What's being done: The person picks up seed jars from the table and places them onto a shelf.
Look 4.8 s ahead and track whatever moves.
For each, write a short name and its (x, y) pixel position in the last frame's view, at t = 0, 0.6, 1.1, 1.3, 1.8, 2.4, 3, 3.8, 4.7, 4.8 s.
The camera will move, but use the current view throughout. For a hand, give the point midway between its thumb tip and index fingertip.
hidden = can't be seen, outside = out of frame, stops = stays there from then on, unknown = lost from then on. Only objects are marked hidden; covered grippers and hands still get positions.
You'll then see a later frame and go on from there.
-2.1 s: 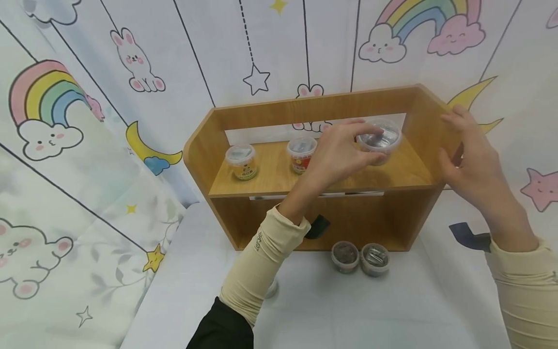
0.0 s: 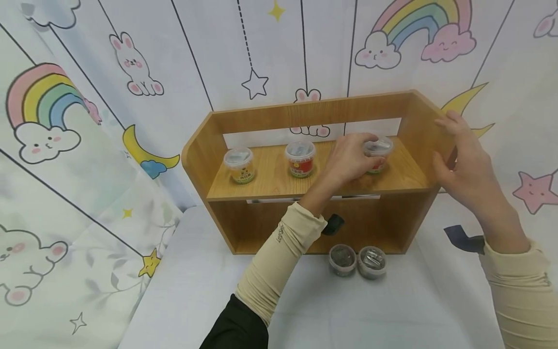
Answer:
left hand: (386, 151) (385, 149) (379, 160) (374, 168) (355, 193) (325, 214) (303, 243) (314, 262) (343, 261) (344, 260)

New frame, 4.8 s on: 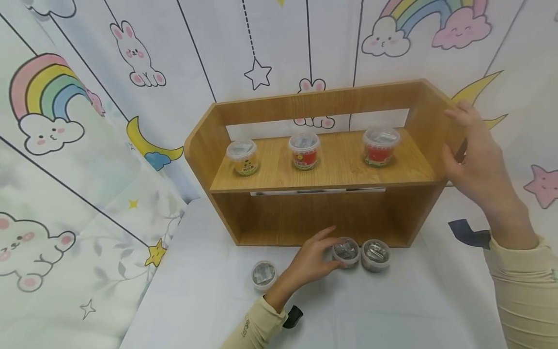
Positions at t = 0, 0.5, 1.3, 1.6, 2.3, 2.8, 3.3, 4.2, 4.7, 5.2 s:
seed jar with pink label: (346, 252) (346, 253) (345, 252) (343, 251) (320, 247) (292, 243) (268, 241) (258, 236) stops
left hand: (348, 254) (350, 259) (352, 260) (350, 259) (326, 253) (298, 249) (274, 246) (262, 240) stops

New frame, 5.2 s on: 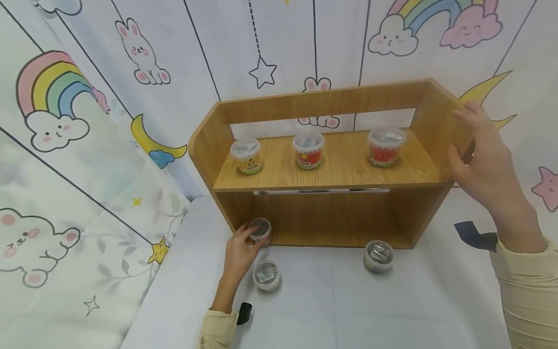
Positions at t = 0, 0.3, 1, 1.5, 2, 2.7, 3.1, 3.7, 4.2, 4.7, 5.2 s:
left hand: (264, 236) (262, 238) (270, 250) (282, 254) (307, 260) (352, 263) (365, 262) (385, 262) (387, 264) (386, 264) (383, 265)

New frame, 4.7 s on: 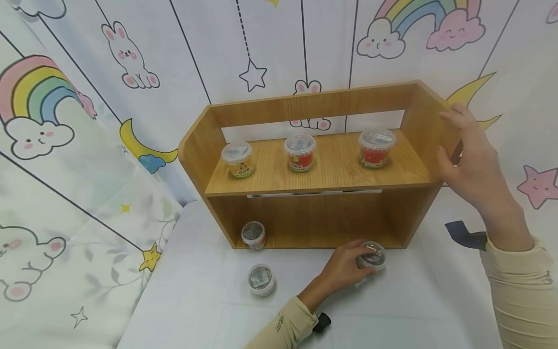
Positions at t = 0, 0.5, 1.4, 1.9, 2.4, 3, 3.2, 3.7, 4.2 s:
seed jar with grey label: (371, 257) (369, 258) (345, 253) (326, 250) (310, 241) (305, 235) stops
left hand: (379, 264) (376, 266) (351, 260) (331, 255) (316, 246) (312, 239) (311, 240) (311, 245) (311, 260)

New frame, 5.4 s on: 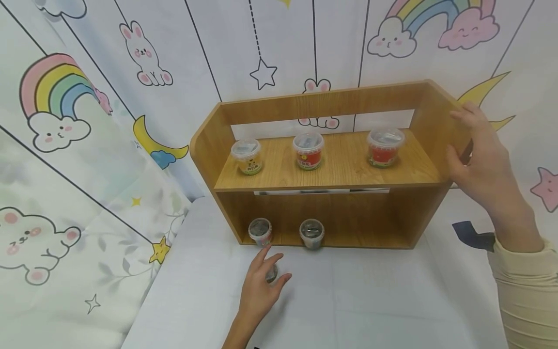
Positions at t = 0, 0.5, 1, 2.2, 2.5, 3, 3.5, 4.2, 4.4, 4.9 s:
seed jar with white label: (268, 274) (268, 274) (267, 275) (271, 274) (280, 272) (304, 263) (324, 259) (354, 253) (358, 254) (363, 253)
left hand: (289, 268) (274, 273) (273, 277) (276, 282) (285, 280) (309, 273) (329, 268) (359, 264) (364, 265) (368, 262)

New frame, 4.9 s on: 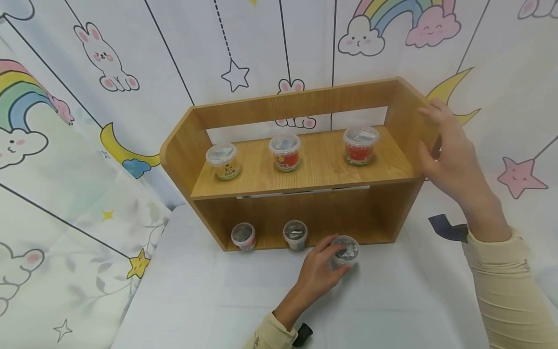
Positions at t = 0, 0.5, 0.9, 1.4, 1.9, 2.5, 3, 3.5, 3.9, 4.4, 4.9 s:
seed jar with white label: (344, 251) (349, 241) (352, 237) (353, 233) stops
left hand: (350, 260) (355, 248) (359, 244) (360, 238) (359, 236) (354, 236) (345, 243) (327, 254) (305, 267) (280, 281) (276, 289)

